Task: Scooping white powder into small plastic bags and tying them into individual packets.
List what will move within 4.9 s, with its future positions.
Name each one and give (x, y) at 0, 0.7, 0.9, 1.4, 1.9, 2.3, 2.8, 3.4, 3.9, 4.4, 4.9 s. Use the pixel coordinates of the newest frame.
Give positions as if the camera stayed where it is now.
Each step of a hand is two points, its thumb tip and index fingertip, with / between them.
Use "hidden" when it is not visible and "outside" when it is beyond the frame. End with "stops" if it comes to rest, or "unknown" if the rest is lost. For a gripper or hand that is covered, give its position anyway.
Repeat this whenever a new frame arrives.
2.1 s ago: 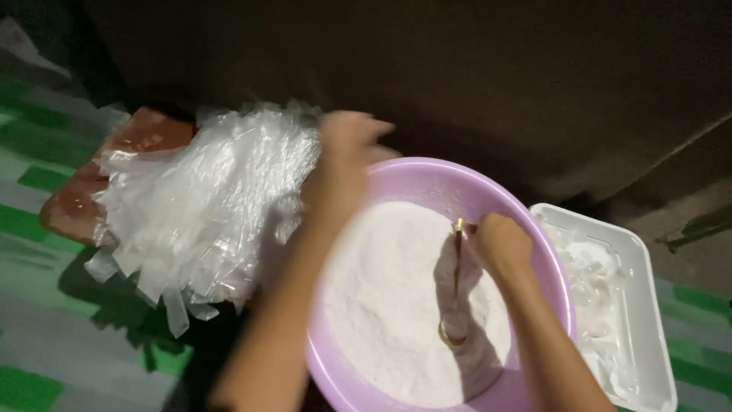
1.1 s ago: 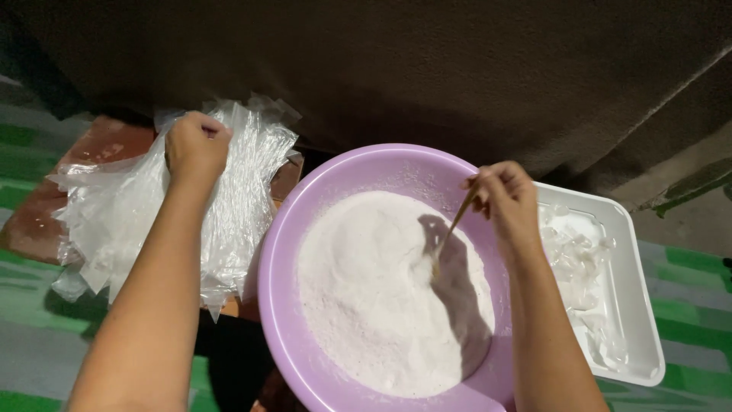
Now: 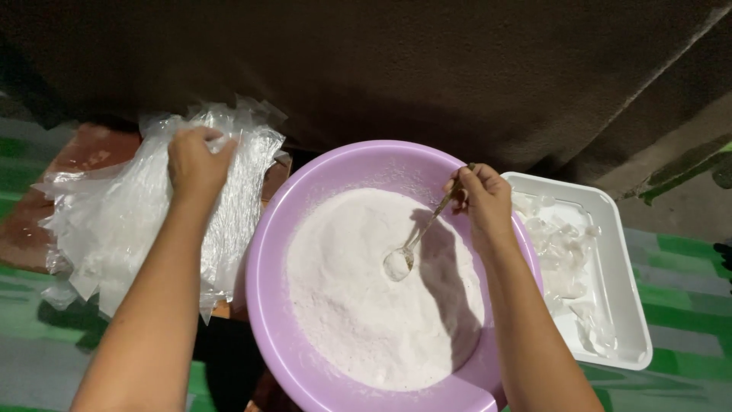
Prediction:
long gold metal spoon: (430, 222) (426, 222) (421, 226) (449, 213) (489, 190) (501, 190) (497, 182) (491, 183) (447, 162) (509, 161) (455, 223)
small clear plastic bag: (220, 160) (198, 109) (208, 76) (317, 283) (340, 238) (345, 235) (343, 232) (345, 233) (342, 249) (348, 274) (349, 279)
left hand: (234, 142)/(220, 139) (158, 81)/(171, 84) (193, 17)/outside (354, 260)/(344, 218) (391, 194)/(392, 169) (389, 200)/(395, 172) (392, 199)/(396, 172) (395, 195)/(403, 179) (398, 197)/(406, 168) (402, 197)/(389, 204) (390, 230)/(396, 199)
right hand: (462, 170)/(457, 175) (454, 171)/(454, 183) (447, 175)/(441, 183) (494, 160)/(485, 162) (572, 161)/(562, 160) (593, 156)/(578, 156) (591, 160)/(580, 159) (589, 156)/(577, 154) (503, 126)/(486, 130) (619, 117)/(598, 127) (514, 181)/(507, 183)

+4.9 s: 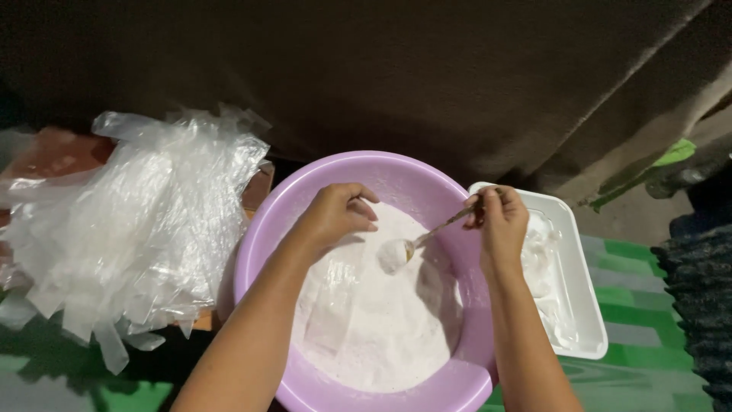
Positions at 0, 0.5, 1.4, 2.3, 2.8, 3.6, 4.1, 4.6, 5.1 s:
long gold metal spoon: (436, 230) (458, 200) (498, 190) (459, 213) (434, 222) (437, 227) (531, 174) (524, 167) (528, 168)
small clear plastic bag: (336, 286) (338, 281) (344, 279) (348, 237) (359, 264) (351, 251) (357, 247) (365, 248) (355, 240)
left hand: (376, 237)/(381, 207) (357, 233)/(359, 181) (388, 212)/(392, 174) (371, 194)/(356, 184) (369, 248)/(372, 236) (382, 217)/(385, 206) (393, 232)/(391, 209) (394, 228)/(394, 213) (391, 215)/(393, 205)
right hand: (489, 190)/(483, 192) (531, 172)/(523, 171) (577, 163)/(570, 167) (523, 176)/(514, 180) (479, 189)/(470, 189) (493, 193)/(487, 194) (631, 139)/(621, 143) (611, 123)/(601, 131) (623, 124)/(615, 132)

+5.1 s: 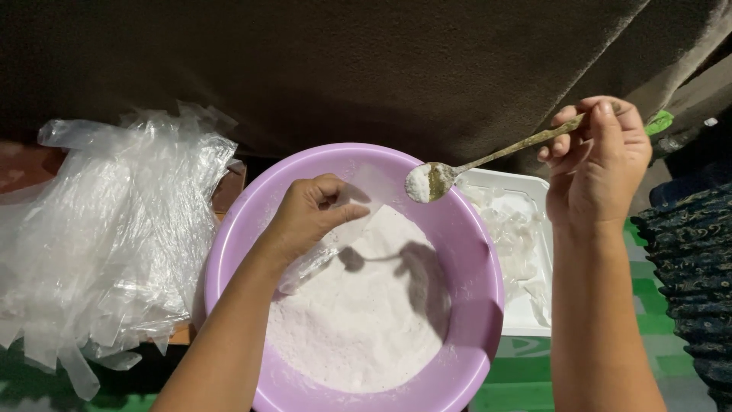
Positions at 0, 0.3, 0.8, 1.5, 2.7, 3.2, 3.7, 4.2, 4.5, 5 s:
long gold metal spoon: (503, 152) (500, 148) (474, 139) (426, 163) (411, 296) stops
small clear plastic bag: (332, 238) (325, 241) (325, 246) (331, 249) (375, 192) (384, 188) (412, 148) (377, 213) (379, 193) (376, 189)
left hand: (367, 209)/(369, 199) (368, 208)/(358, 205) (372, 228)/(365, 218) (365, 211)/(335, 211) (399, 130)/(409, 141) (362, 113)/(416, 125) (375, 195)/(368, 224) (348, 230)/(342, 228) (398, 164)/(398, 159) (375, 177)/(376, 177)
right hand: (597, 100)/(589, 109) (596, 94)/(585, 104) (571, 74)/(559, 85) (485, 119)/(467, 118) (413, 177)/(421, 138) (422, 144)/(433, 142) (490, 119)/(479, 87) (410, 215)/(400, 213) (385, 238)/(378, 230) (401, 164)/(397, 151)

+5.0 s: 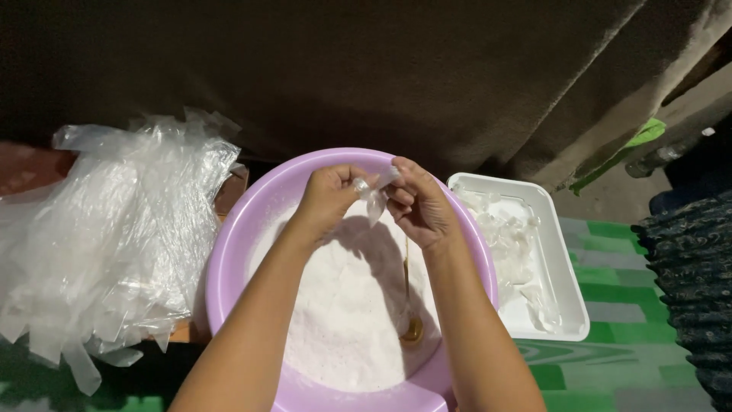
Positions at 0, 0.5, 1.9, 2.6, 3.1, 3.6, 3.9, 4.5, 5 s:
long gold metal spoon: (407, 286) (407, 286) (407, 286) (391, 260) (383, 238) (388, 208) (389, 214) (444, 195) (449, 186)
small clear plastic bag: (375, 192) (363, 168) hidden hidden hidden hidden hidden hidden hidden
small clear plastic bag: hidden hidden hidden hidden (95, 148) (88, 122) (190, 66) (350, 213) (355, 224)
left hand: (375, 181)/(376, 181) (353, 184)/(355, 174) (368, 229)/(370, 205) (265, 139)/(266, 123) (56, 148)/outside (66, 110)/(56, 106) (194, 70)/(171, 53) (352, 186)/(356, 186) (362, 197)/(365, 199)
right hand: (400, 168)/(396, 157) (357, 197)/(364, 194) (461, 174)/(461, 169) (400, 194)/(398, 195) (395, 193)/(390, 189) (432, 164)/(429, 171) (412, 175)/(407, 185) (517, 156)/(503, 155) (537, 155)/(523, 156)

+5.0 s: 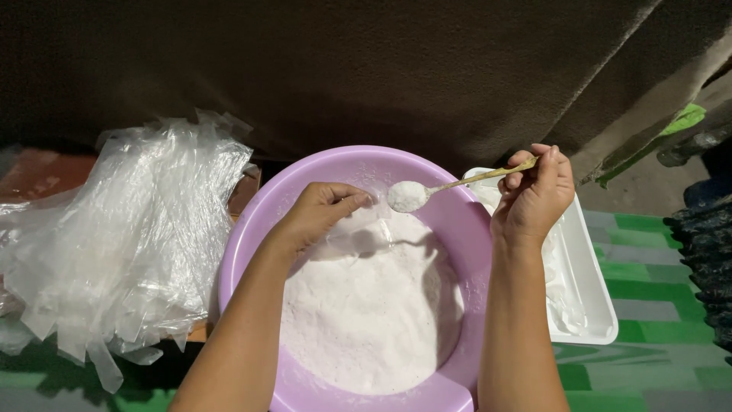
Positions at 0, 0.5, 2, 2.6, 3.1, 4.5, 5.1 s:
long gold metal spoon: (460, 183) (454, 180) (478, 182) (411, 281) stops
small clear plastic bag: (364, 223) (375, 227) (365, 214) (374, 208) (395, 192) (360, 204) (381, 211)
left hand: (370, 196)/(374, 197) (376, 202)/(380, 199) (376, 187)/(374, 189) (378, 184)/(377, 179) (364, 177)/(387, 169) (364, 173)/(364, 171) (376, 207)/(378, 195)
right hand: (556, 148)/(540, 148) (556, 144)/(537, 142) (576, 136)/(554, 134) (393, 198)/(395, 190) (434, 147)/(436, 135) (377, 227)/(369, 225) (405, 191)/(407, 179)

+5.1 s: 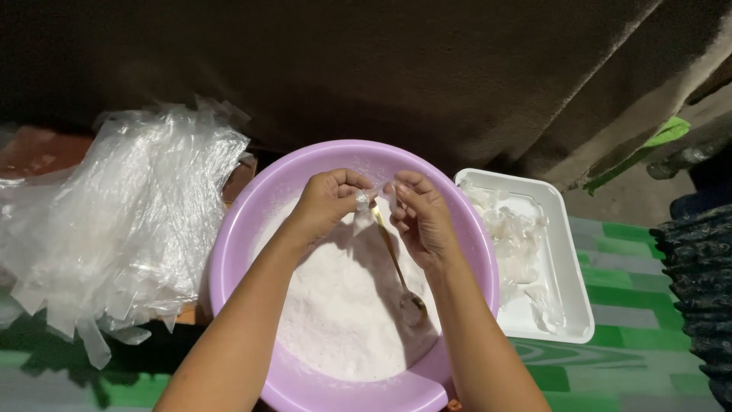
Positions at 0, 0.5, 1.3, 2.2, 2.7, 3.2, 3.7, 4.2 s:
small clear plastic bag: (372, 204) (374, 195) (375, 201) (525, 227) hidden hidden hidden hidden
small clear plastic bag: hidden hidden hidden hidden hidden (173, 111) (339, 145) (328, 157)
left hand: (367, 200)/(369, 188) (368, 196)/(371, 188) (381, 220)/(380, 200) (320, 166)/(309, 137) (181, 133)/(160, 133) (166, 106)/(158, 103) (339, 159)/(336, 135) (334, 173)/(334, 167)
right hand: (395, 186)/(399, 174) (376, 207)/(381, 201) (387, 199)/(386, 198) (556, 220)/(560, 216) (407, 210)/(401, 212) (382, 209)/(379, 210) (374, 214)/(377, 210) (385, 233)/(387, 230)

